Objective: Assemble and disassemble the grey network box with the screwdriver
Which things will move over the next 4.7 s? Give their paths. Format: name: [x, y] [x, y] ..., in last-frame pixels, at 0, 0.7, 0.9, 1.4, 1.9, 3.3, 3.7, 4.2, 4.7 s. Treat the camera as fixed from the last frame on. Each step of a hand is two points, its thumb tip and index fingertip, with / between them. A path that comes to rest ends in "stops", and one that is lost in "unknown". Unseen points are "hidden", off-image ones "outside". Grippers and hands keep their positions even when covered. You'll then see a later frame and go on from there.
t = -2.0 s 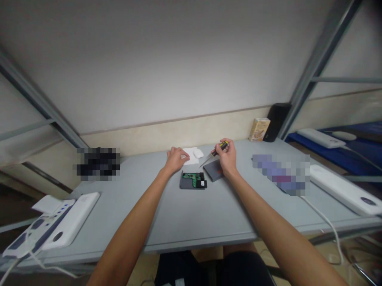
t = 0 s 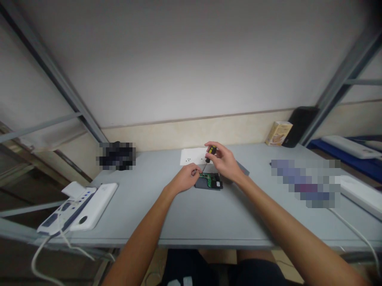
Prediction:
right hand: [207, 154]/[205, 146] [209, 144]/[204, 148] [205, 146]/[202, 148] [208, 146]/[204, 144] [211, 144]/[204, 143] [210, 145]/[207, 147] stops

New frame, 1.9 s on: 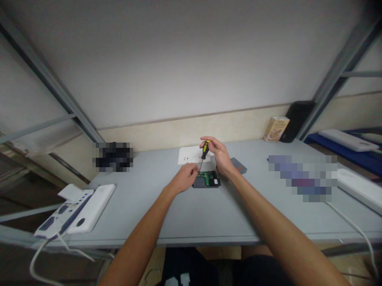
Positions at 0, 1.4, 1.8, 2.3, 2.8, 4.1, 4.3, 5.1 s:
right hand: [207, 142]/[201, 141] [206, 143]/[204, 145] [204, 145]/[202, 144] [206, 145]/[201, 140] [206, 145]/[201, 142] [205, 147]/[204, 142] [203, 149]/[201, 145] [200, 152]/[196, 146]

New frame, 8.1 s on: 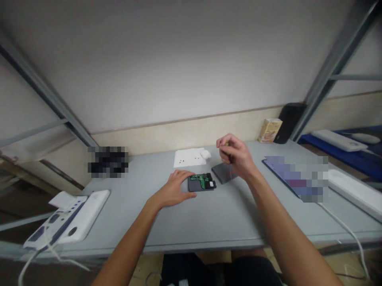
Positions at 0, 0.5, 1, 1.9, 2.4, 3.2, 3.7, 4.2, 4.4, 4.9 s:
black and yellow screwdriver: [227, 148] [216, 182] [219, 198] [225, 185] [223, 187] [226, 187] stops
green circuit board: [205, 181] [203, 180] [203, 200] [207, 201] stops
left hand: [194, 194]/[195, 174] [191, 192]/[189, 171] [189, 186]/[188, 168] [196, 189]/[198, 186] [191, 188]/[193, 182] [184, 187]/[187, 180] [181, 184]/[182, 175] [179, 188]/[182, 178] stops
right hand: [219, 147]/[221, 146] [211, 188]/[204, 173] [212, 205]/[206, 193] [228, 189]/[217, 183] [229, 193]/[217, 186] [231, 191]/[221, 185] stops

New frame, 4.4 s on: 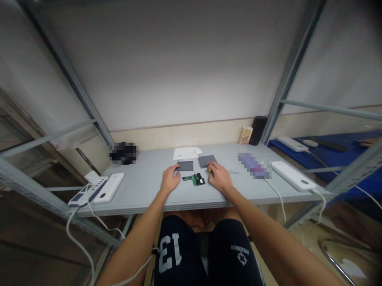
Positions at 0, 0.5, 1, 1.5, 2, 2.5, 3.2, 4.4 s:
black and yellow screwdriver: [211, 170] [210, 170] [206, 181] [205, 181] [200, 166] [197, 163] [197, 163] [204, 144]
green circuit board: [196, 179] [196, 179] [195, 180] [194, 179] [191, 164] [189, 162] [189, 163] [191, 166]
grey network box base plate: [186, 166] [186, 166] [186, 166] [186, 166] [183, 164] [183, 161] [183, 155] [184, 157]
left hand: [177, 173]/[180, 166] [178, 172]/[181, 166] [176, 168]/[176, 160] [179, 169]/[178, 162] [178, 164]/[178, 161] [178, 158]/[182, 160] [181, 159]/[182, 161] [189, 171]/[191, 161]
right hand: [213, 174]/[208, 172] [212, 173]/[207, 170] [201, 182]/[195, 174] [199, 187]/[195, 177] [194, 168]/[192, 163] [192, 167]/[190, 163] [192, 169]/[191, 164] [204, 145]/[204, 144]

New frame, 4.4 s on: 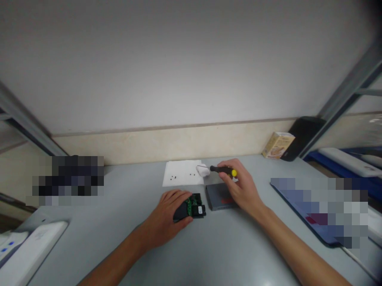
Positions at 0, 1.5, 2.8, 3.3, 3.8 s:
black and yellow screwdriver: [220, 169] [219, 177] [213, 183] [211, 184] [213, 181]
left hand: [189, 217]/[192, 195] [187, 201]/[188, 193] [196, 216]/[195, 193] [197, 216]/[197, 197] [189, 204]/[191, 202]
right hand: [220, 172]/[219, 167] [226, 165]/[221, 173] [216, 180]/[214, 172] [213, 181]/[211, 173] [218, 175]/[216, 170]

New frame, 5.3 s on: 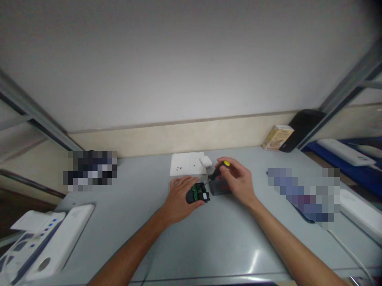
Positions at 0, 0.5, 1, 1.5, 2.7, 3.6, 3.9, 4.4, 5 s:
black and yellow screwdriver: [217, 171] [217, 174] [204, 177] [209, 175] [219, 183] [201, 174] [207, 172] [209, 168] [207, 171]
left hand: [202, 203]/[199, 181] [201, 203]/[199, 184] [201, 203]/[200, 188] [201, 201]/[201, 187] [201, 202]/[200, 194] [203, 201]/[200, 191] [204, 202]/[200, 189] [204, 201]/[202, 190] [203, 201]/[200, 194]
right hand: [220, 167]/[217, 162] [220, 172]/[216, 165] [205, 177]/[197, 172] [200, 175]/[206, 173] [223, 177]/[216, 183] [203, 161]/[196, 167] [210, 158]/[202, 162] [214, 157]/[203, 158] [209, 165]/[206, 165]

